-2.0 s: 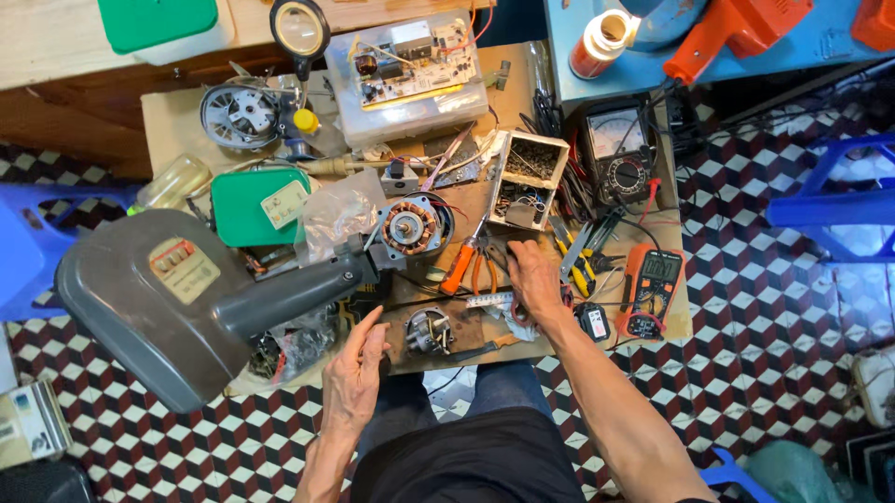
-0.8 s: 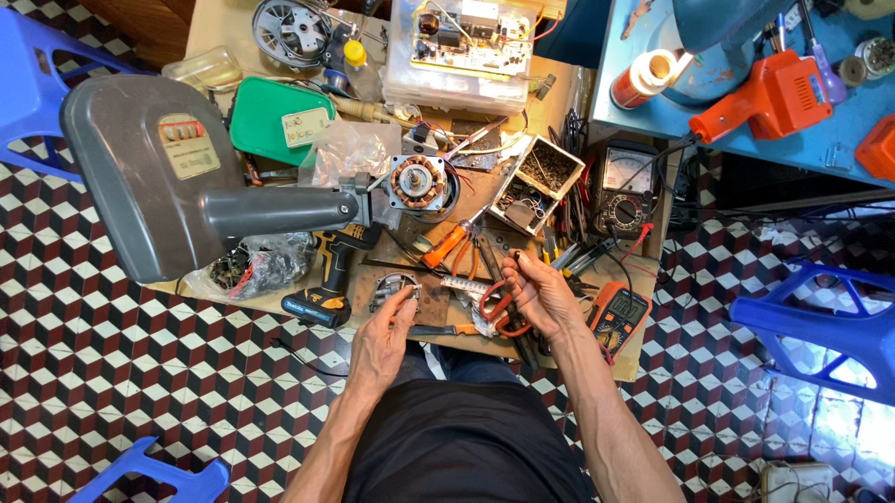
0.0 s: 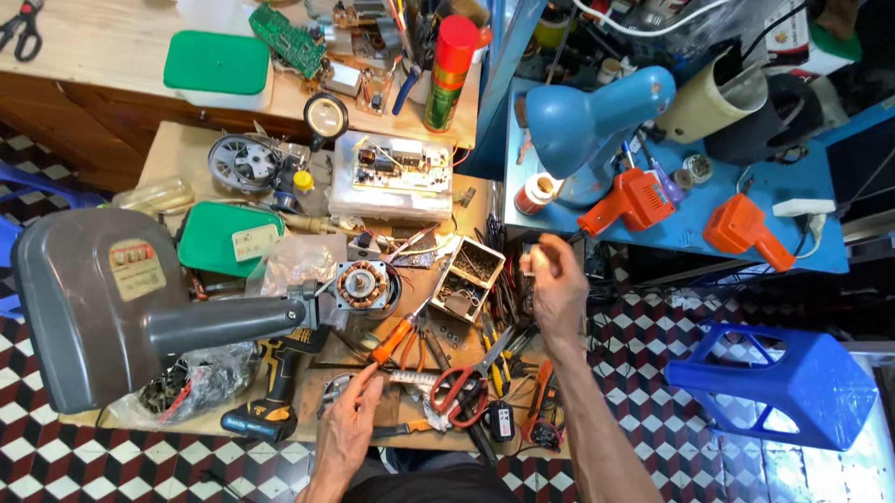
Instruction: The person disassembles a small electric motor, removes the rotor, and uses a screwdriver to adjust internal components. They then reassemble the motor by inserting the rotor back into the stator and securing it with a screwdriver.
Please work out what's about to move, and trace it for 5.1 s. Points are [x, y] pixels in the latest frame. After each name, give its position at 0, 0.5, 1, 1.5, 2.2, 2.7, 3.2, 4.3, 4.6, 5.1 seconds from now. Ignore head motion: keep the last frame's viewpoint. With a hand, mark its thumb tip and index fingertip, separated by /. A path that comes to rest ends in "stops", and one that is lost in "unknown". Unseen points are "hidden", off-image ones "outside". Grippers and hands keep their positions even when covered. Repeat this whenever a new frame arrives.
small metal washer: [530, 249] [457, 281] [379, 315] [295, 351] [293, 356] [361, 331] hidden [397, 377] [397, 372] [394, 364]
left hand: [376, 381]/[372, 366] [409, 381]/[405, 361] [415, 375]/[411, 358] [287, 369]/[302, 350] [297, 372]/[287, 356] [363, 327]/[354, 320] [529, 165]/[531, 156] [391, 381]/[396, 382] [391, 375]/[396, 378] [390, 367]/[396, 368]
right hand: [537, 258]/[537, 248] [542, 188]/[534, 188] [548, 171]/[539, 183] [302, 354]/[298, 368] [304, 346]/[295, 358] [379, 332]/[360, 337] [514, 354]/[490, 354] [442, 337]/[450, 331] stops

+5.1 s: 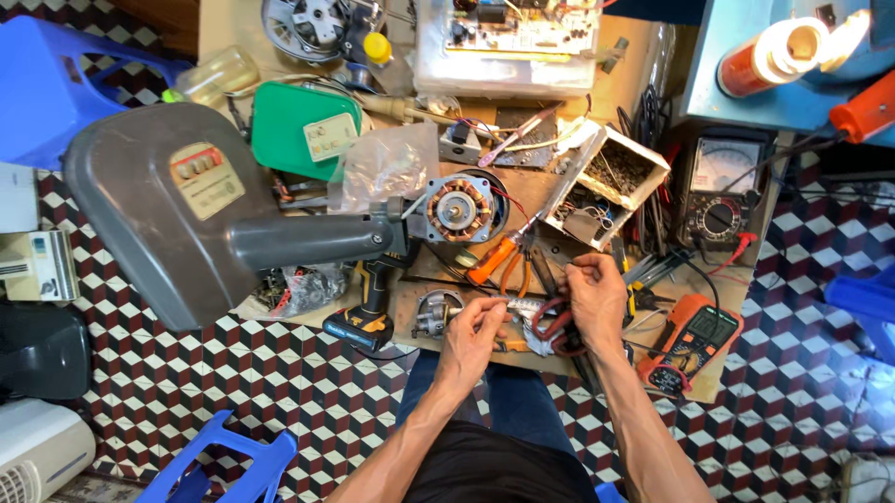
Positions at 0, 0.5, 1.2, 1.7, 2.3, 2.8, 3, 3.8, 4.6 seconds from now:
small dark ring washer: [571, 265] [541, 297] [547, 317] [550, 314] [550, 333] [547, 331] [549, 328] hidden hidden
left hand: [500, 308]/[507, 303] [527, 309]/[541, 296] [534, 337]/[540, 319] [539, 346]/[531, 330] [545, 364]/[538, 341] [536, 364]/[536, 348] [519, 351]/[513, 341] [475, 294]/[470, 294] [466, 274]/[465, 276]
right hand: [569, 264]/[575, 259] [559, 303]/[553, 289] [560, 323]/[561, 303] [571, 316]/[560, 305] [566, 327]/[565, 298] [563, 332]/[555, 316] [562, 330]/[549, 320] [545, 161]/[545, 163] [520, 166]/[536, 168]

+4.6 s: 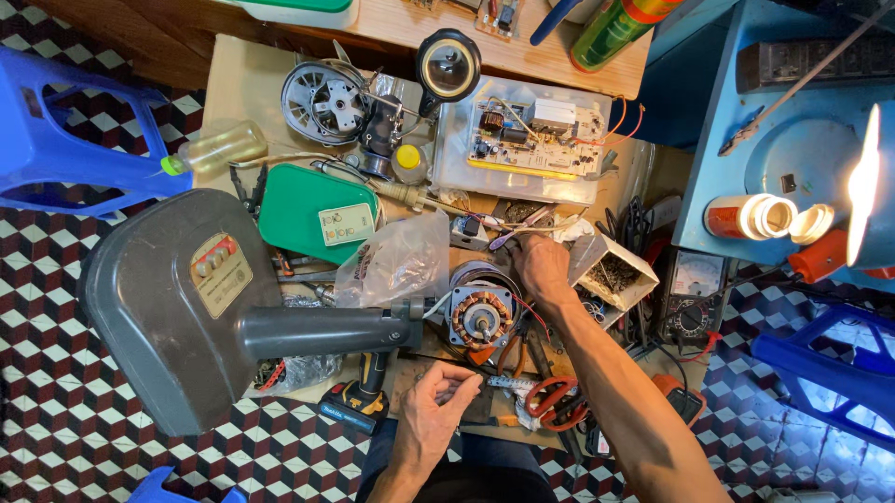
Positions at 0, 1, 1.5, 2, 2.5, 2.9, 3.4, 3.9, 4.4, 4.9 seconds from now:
small metal washer: hidden hidden hidden hidden hidden [475, 351] [484, 348] [506, 360] hidden hidden
small dark ring washer: hidden hidden hidden hidden [553, 343] [533, 421] [530, 423] [535, 413] [513, 356] [503, 344]
left hand: [474, 383]/[470, 380] [470, 385]/[466, 384] [457, 384]/[454, 381] [453, 392]/[449, 388] [451, 426]/[457, 404] [458, 361]/[466, 340] [477, 363]/[482, 336] [498, 370]/[503, 346] [494, 367]/[501, 343] [492, 359]/[499, 334]
right hand: [512, 251]/[527, 253] [525, 246]/[525, 236] [521, 244]/[529, 239] [529, 232]/[538, 227] [569, 351]/[560, 330] [542, 432]/[535, 415] [540, 437]/[532, 419] [544, 425]/[537, 405] [518, 373]/[514, 351] [513, 352]/[503, 340]

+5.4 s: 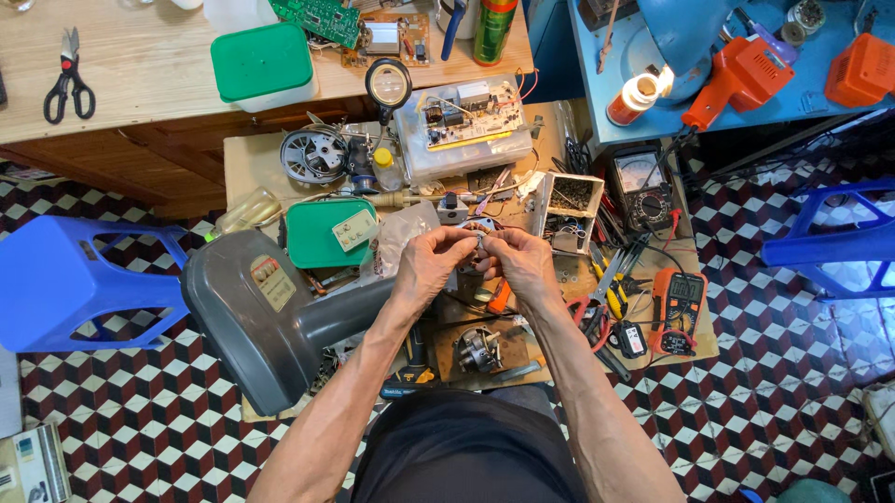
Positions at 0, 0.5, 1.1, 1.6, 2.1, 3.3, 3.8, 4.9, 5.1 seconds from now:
left hand: [471, 242]/[471, 237] [470, 237]/[471, 237] [469, 237]/[473, 241] [471, 238]/[470, 240] [469, 238]/[474, 243] [468, 252]/[471, 239] [473, 244]/[478, 242] [477, 255]/[472, 243] [480, 257]/[472, 246]
right hand: [486, 238]/[483, 241] [489, 238]/[486, 242] [489, 238]/[483, 244] [490, 243]/[483, 249] [490, 244]/[485, 248] [493, 245]/[488, 241] [483, 245]/[480, 243] [517, 285]/[515, 280] [520, 301]/[516, 292]

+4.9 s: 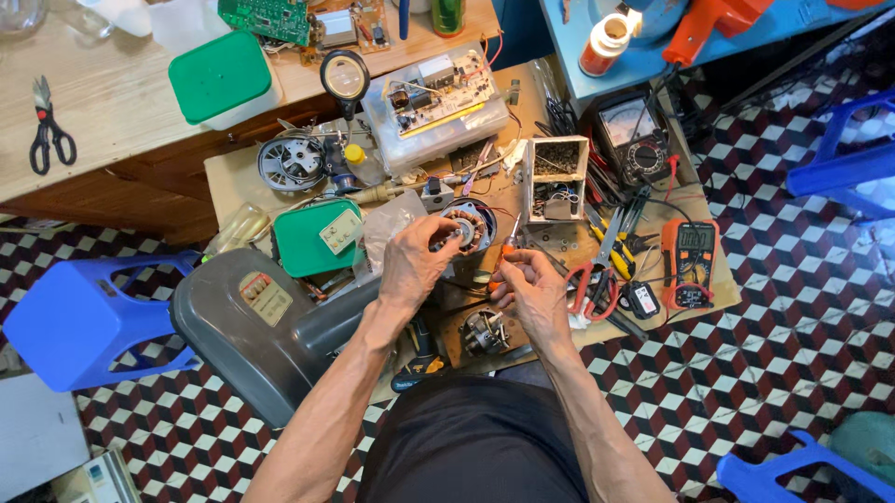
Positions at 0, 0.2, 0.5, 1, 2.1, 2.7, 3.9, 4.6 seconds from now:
metal motor end cover with gearbox: [484, 333] [484, 333] [484, 333] [484, 333] [505, 297] [485, 259] [452, 238] [459, 229]
left hand: [458, 239]/[452, 228] [464, 241]/[455, 231] [457, 245]/[454, 230] [467, 244]/[457, 227] [454, 319]/[453, 296] [454, 294]/[448, 274] [429, 282]/[423, 263] [430, 276]/[432, 255]
right hand: [507, 264]/[505, 258] [512, 279]/[509, 271] [530, 287]/[525, 281] [542, 305]/[540, 301] [508, 329]/[511, 278] [503, 302]/[491, 230] [462, 263]/[442, 217] [465, 249]/[456, 204]

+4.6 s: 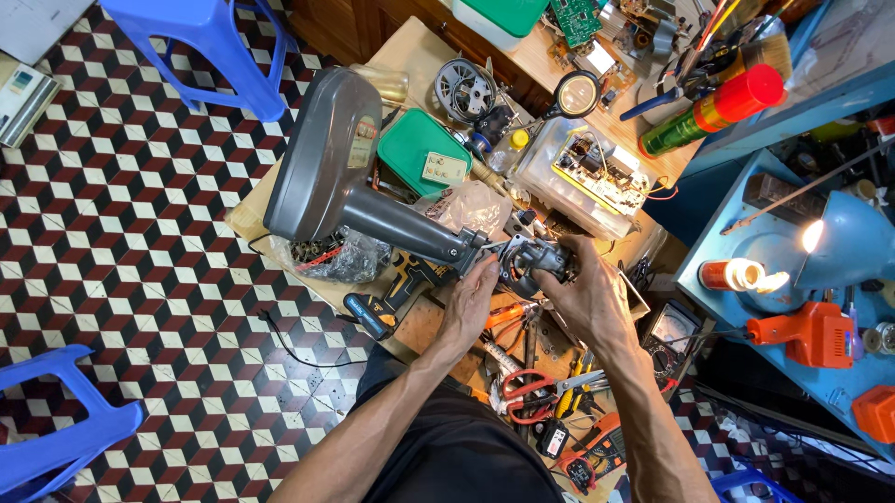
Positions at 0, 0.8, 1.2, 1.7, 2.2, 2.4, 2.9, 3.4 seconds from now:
left hand: [490, 265]/[494, 256] [485, 262]/[494, 259] [488, 263]/[495, 257] [488, 262]/[498, 256] [487, 259]/[496, 253] [488, 258]/[496, 254] [489, 258]/[497, 254] [530, 306]/[552, 219]
right hand: [539, 279]/[566, 247] [538, 283]/[561, 246] [548, 282]/[569, 246] [542, 283]/[565, 243] [548, 279]/[573, 243] [556, 272]/[583, 239] [547, 273]/[571, 242] [535, 276]/[550, 230]

